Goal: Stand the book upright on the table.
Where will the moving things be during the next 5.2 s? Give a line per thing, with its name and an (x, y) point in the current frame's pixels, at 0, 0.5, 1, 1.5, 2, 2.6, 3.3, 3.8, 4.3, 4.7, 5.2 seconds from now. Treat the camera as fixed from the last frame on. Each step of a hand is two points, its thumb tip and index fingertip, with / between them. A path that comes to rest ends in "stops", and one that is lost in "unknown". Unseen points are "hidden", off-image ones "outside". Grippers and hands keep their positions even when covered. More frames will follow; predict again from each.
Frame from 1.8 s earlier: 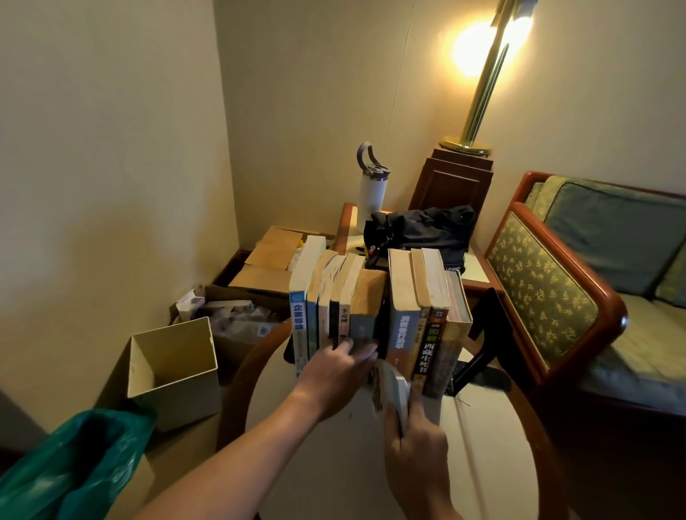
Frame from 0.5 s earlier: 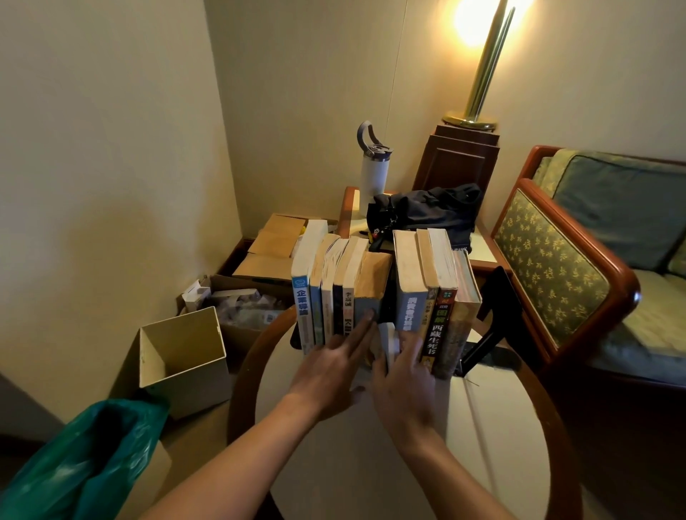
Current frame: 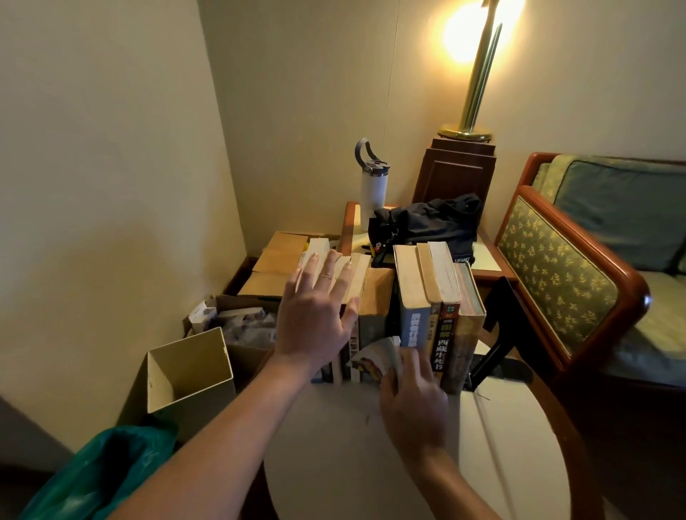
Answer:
small white illustrated book: (381, 359) (400, 390) (399, 392) (391, 362) (388, 370) (391, 368) (388, 373) stops
small dark green book: hidden hidden hidden hidden hidden hidden (414, 396) (398, 397) (408, 397) (473, 425) (492, 349)
left hand: (354, 299)/(345, 265) (362, 308)/(342, 280) (364, 321)/(377, 297) (361, 319)/(375, 294) (390, 336)/(378, 297) (384, 335)/(372, 293) (394, 335)/(371, 294) (389, 335)/(370, 295) (387, 334)/(369, 296) (380, 327)/(374, 290) (417, 340)/(431, 285)
right hand: (387, 370)/(397, 351) (406, 403)/(419, 392) (398, 410)/(410, 400) (385, 366)/(394, 353) (371, 375)/(385, 350) (385, 394)/(392, 357) (414, 398)/(427, 366) (387, 408)/(398, 371) (402, 402)/(411, 366) (475, 418)/(484, 383) (492, 351)/(498, 327)

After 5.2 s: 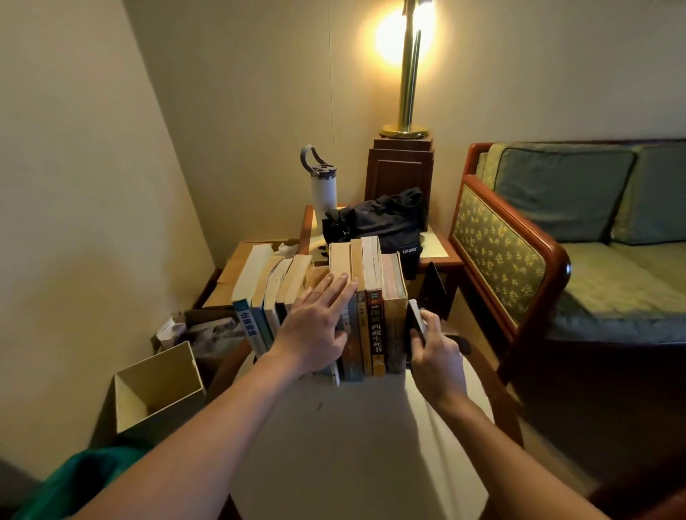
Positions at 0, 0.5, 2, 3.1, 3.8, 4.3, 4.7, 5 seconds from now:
small dark green book: (414, 327) (409, 335) (404, 340) stops
left hand: (347, 327)/(354, 277) (341, 333)/(351, 277) (292, 344)/(286, 293) (297, 360)/(263, 310) (296, 326)/(243, 324) (300, 319)/(246, 314) (296, 317)/(242, 313) (299, 314)/(247, 307)
right hand: (415, 329)/(421, 308) (403, 355)/(401, 332) (333, 371)/(349, 366) (317, 388)/(317, 338) (257, 272)/(248, 247) (255, 281)/(249, 251) (245, 275)/(244, 247) (245, 273)/(244, 248)

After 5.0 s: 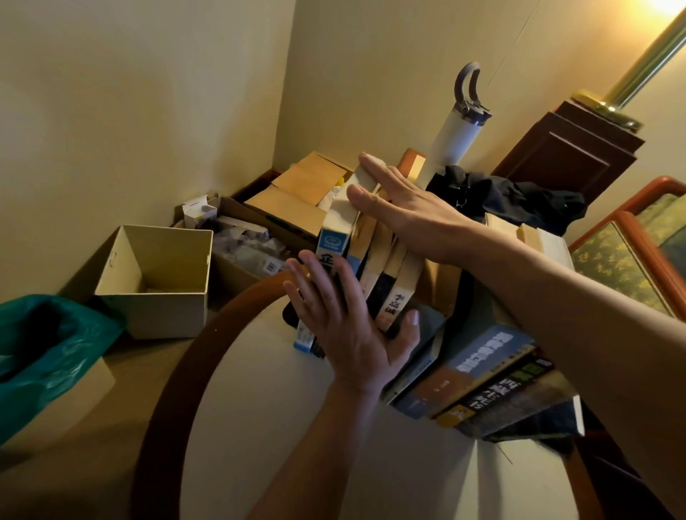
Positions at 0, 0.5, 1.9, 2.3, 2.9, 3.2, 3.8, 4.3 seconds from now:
left hand: (410, 303)/(335, 246) (401, 301)/(314, 252) (400, 295)/(316, 259) (424, 332)/(333, 288) (436, 327)/(364, 280) (434, 326)/(371, 272) (430, 323)/(364, 273) (476, 340)/(410, 298)
right hand: (355, 189)/(361, 150) (361, 189)/(370, 148) (363, 180)/(370, 145) (394, 190)/(405, 145) (423, 209)/(424, 178) (421, 210)/(421, 181) (423, 202)/(429, 176) (502, 232)/(499, 205)

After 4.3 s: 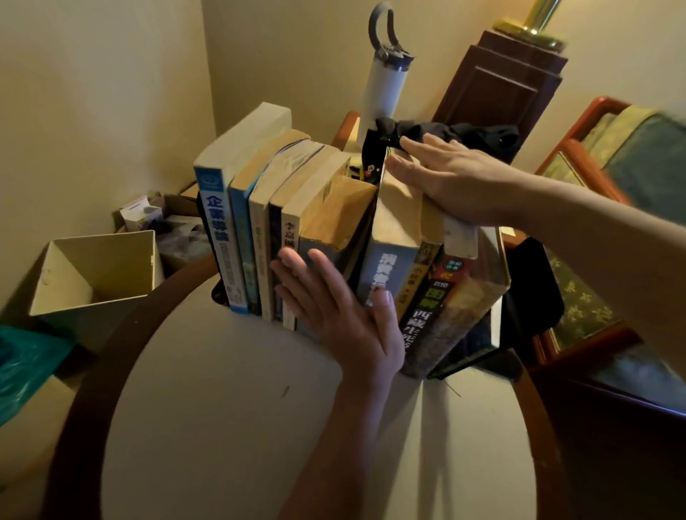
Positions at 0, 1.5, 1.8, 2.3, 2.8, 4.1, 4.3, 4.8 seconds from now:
small dark green book: (475, 341) (475, 341) (475, 341) (475, 341) (475, 341) (475, 341) (478, 338) (462, 323)
left hand: (372, 277)/(310, 250) (397, 281)/(319, 258) (399, 280)/(319, 259) (412, 280)/(322, 256) (472, 303)/(373, 261) (486, 305)/(461, 206) (465, 301)/(475, 213) (427, 313)/(466, 225)
right hand: (387, 163)/(399, 140) (381, 169)/(388, 137) (375, 170)/(387, 137) (373, 179)/(381, 138) (450, 178)/(450, 147) (526, 270)/(532, 217) (509, 360)/(545, 309) (455, 370)/(483, 329)

